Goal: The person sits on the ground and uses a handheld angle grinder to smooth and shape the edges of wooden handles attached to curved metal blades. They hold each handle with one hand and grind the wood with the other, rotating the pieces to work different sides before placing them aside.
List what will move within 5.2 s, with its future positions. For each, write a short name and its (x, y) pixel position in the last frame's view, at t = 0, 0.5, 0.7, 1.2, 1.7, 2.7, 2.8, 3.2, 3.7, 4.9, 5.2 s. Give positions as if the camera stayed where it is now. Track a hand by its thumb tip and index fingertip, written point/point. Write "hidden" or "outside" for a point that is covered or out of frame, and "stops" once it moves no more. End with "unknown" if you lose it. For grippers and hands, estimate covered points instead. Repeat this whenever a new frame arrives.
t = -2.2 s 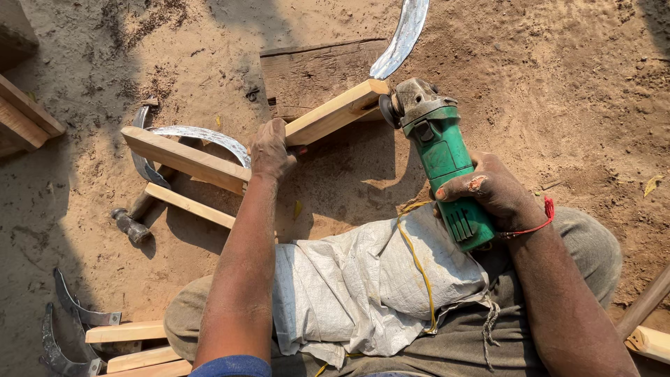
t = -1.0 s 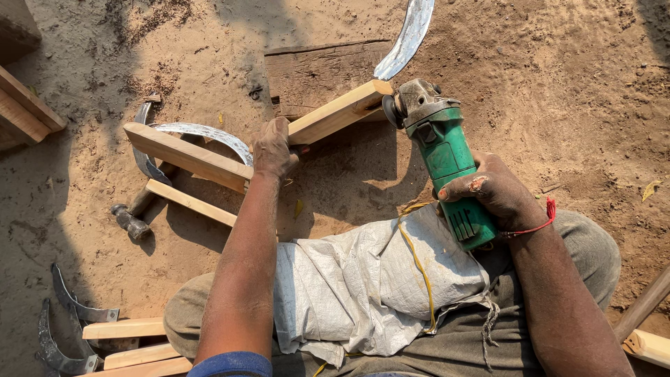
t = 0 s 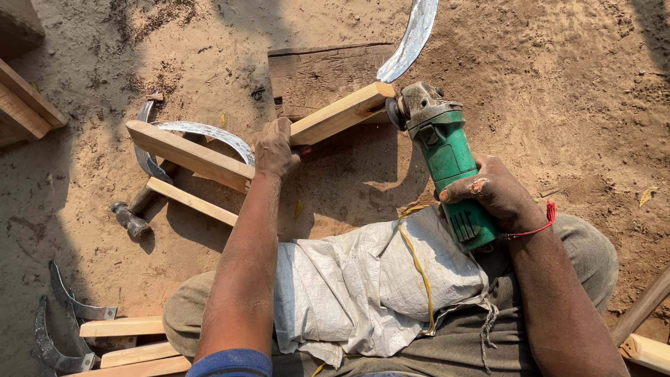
green angle grinder: (447, 159) (448, 159) (485, 139) (493, 133) (496, 108) (467, 121) (463, 122) (460, 132) (505, 107) (464, 131) (471, 125)
curved blade with pale yellow wooden handle: (344, 113) (345, 113) (343, 111) (352, 124) (368, 114) (369, 113) (368, 112) (366, 114) (354, 99) (381, 127) (381, 129)
left hand: (299, 155)/(290, 125) (296, 156)/(288, 125) (298, 152)/(288, 125) (336, 175)/(315, 162) (342, 159)/(323, 142) (346, 159)/(328, 144) (346, 160)/(329, 145) (347, 160)/(327, 139) (347, 176)/(325, 140) (361, 183)/(343, 156) (359, 185)/(342, 158)
right hand: (448, 196)/(446, 181) (452, 195)/(446, 177) (477, 179)/(473, 160) (473, 171)/(479, 151) (479, 151)/(498, 116) (459, 166)/(466, 140) (456, 166)/(462, 140) (455, 172)/(466, 148) (472, 155)/(490, 127) (473, 178)/(481, 140) (475, 173)/(483, 140)

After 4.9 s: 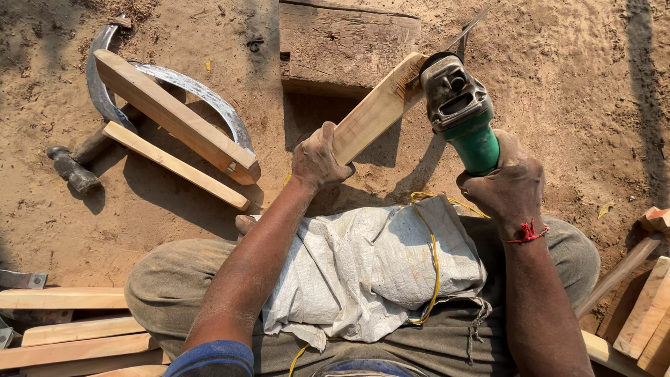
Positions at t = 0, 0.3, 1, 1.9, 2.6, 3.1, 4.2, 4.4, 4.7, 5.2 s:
green angle grinder: (467, 126) (476, 121) (505, 118) (482, 84) (423, 117) (422, 121) (448, 109) (427, 110) (458, 84) (493, 92)
curved blade with pale yellow wooden handle: (377, 109) (377, 111) (382, 117) (315, 177) (336, 187) (346, 187) (369, 201) (371, 203) (379, 204) (321, 186)
left hand: (347, 164)/(333, 134) (344, 165)/(332, 135) (342, 167)/(332, 136) (329, 230)/(332, 218) (351, 231)/(358, 229) (362, 224)/(369, 229) (400, 235)/(397, 239) (400, 232)/(397, 235) (414, 237)/(411, 247) (373, 234)/(246, 175)
right hand: (468, 174)/(482, 137) (471, 169)/(483, 138) (498, 172)/(510, 131) (467, 131)/(483, 104) (436, 161)/(431, 119) (430, 165)/(428, 122) (452, 155)/(456, 116) (434, 150)/(435, 110) (456, 128)/(472, 97) (472, 123)/(482, 102)

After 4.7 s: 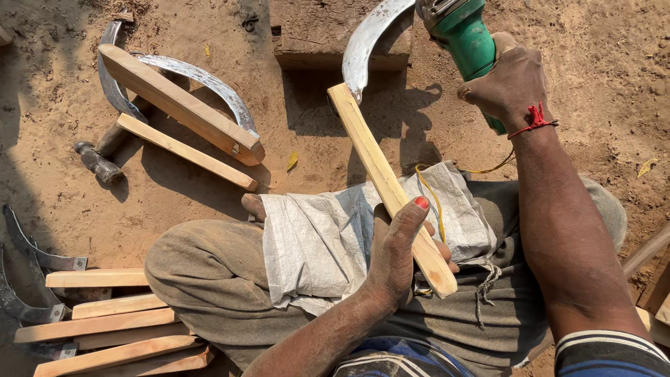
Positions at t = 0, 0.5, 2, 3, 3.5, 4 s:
green angle grinder: (469, 42) (505, 45) (402, 94) (454, 3) (429, 122) (444, 74)
curved blade with pale yellow wooden handle: (383, 176) (302, 153) (169, 106) (205, 173) (366, 216) (372, 216)
left hand: (419, 207)/(420, 219) (361, 200)/(226, 147) (173, 95)/(148, 89) (267, 151)/(218, 124) (390, 243)/(387, 237) (395, 238)/(387, 234)
right hand: (470, 92)/(486, 55) (484, 82)/(495, 58) (409, 140)/(405, 99) (470, 59)/(472, 13) (458, 158)/(438, 117) (459, 119)/(460, 79)

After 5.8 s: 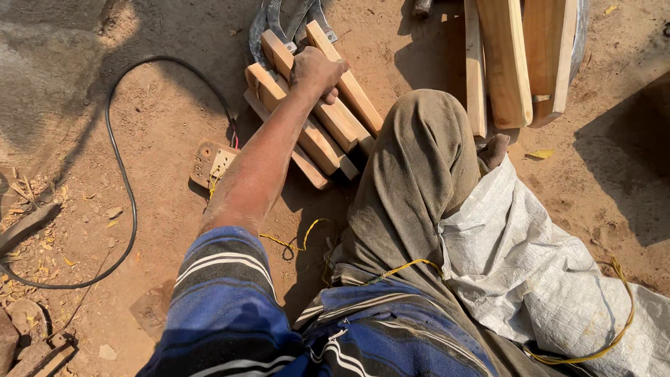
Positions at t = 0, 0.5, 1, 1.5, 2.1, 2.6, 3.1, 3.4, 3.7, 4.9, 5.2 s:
curved blade with pinkish wooden handle: (345, 79) (346, 16) (515, 45) (596, 192) (618, 194) (621, 191) (630, 187) (630, 187) (629, 184) (618, 189) (627, 186)
left hand: (344, 66)/(328, 76) (330, 5)/(342, 23) (424, 67)/(484, 55) (546, 205)/(534, 194) (565, 218)/(547, 192) (573, 215)/(553, 189) (578, 210)/(558, 187) (582, 206)/(550, 200) (575, 202)/(546, 201) (569, 217)/(540, 207) (570, 215)/(543, 197)

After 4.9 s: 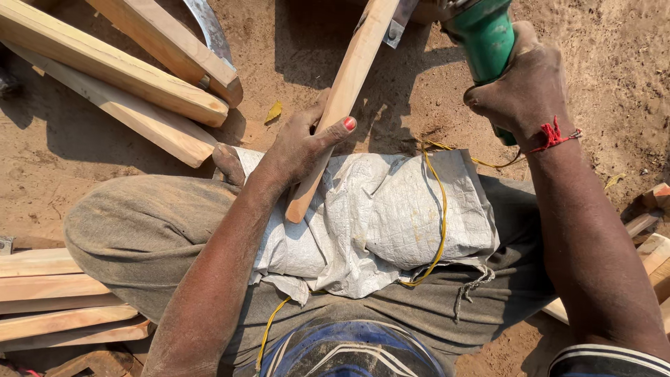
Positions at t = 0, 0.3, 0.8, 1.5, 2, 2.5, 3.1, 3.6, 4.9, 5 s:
green angle grinder: (486, 40) (477, 55) (464, 34) (470, 40) (475, 29) (460, 39) (498, 18) (449, 39) (484, 35) (509, 20)
curved blade with pinkish wooden handle: (345, 92) (344, 86) (347, 90) (348, 96) (331, 95) (329, 96) (342, 131) (343, 133) (347, 170) (349, 173)
left hand: (350, 129)/(337, 123) (349, 127)/(330, 114) (355, 126)/(342, 127) (357, 131)/(341, 129) (335, 118)/(327, 138) (337, 121)/(326, 140) (357, 166)/(334, 150) (361, 162)/(325, 148) (372, 174)/(349, 145) (375, 177)/(349, 145)
right hand: (474, 95)/(496, 54) (462, 107)/(483, 55) (462, 88)/(485, 39) (471, 93)/(490, 46) (463, 90)/(486, 38) (460, 97)/(481, 47) (481, 65)/(514, 11) (450, 96)/(472, 37) (466, 90)/(496, 39) (478, 72)/(516, 19)

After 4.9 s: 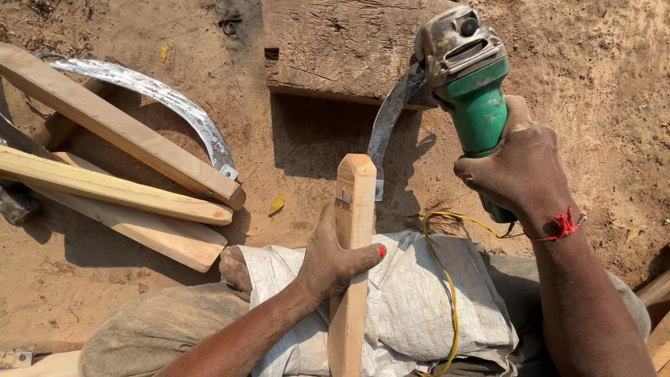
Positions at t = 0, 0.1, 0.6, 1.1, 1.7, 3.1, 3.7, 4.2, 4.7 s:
green angle grinder: (477, 110) (500, 98) (514, 105) (511, 103) (472, 121) (466, 118) (429, 135) (425, 155) (455, 127)
curved blade with pinkish wooden handle: (354, 246) (356, 249) (348, 252) (346, 251) (332, 253) (294, 239) (280, 224) (280, 225) (290, 226)
left hand: (379, 252)/(354, 217) (383, 255)/(355, 217) (374, 255)/(351, 215) (369, 255)/(354, 215) (351, 244)/(345, 225) (313, 203)/(327, 203) (298, 185)/(316, 190) (304, 185)/(322, 190) (310, 181)/(326, 189)
right hand: (466, 164)/(490, 112) (475, 147)/(507, 95) (488, 155)/(520, 111) (486, 153)/(523, 107) (466, 174)/(492, 118) (456, 177)/(478, 124) (442, 193)/(449, 138) (441, 200)/(437, 138) (448, 183)/(462, 122)

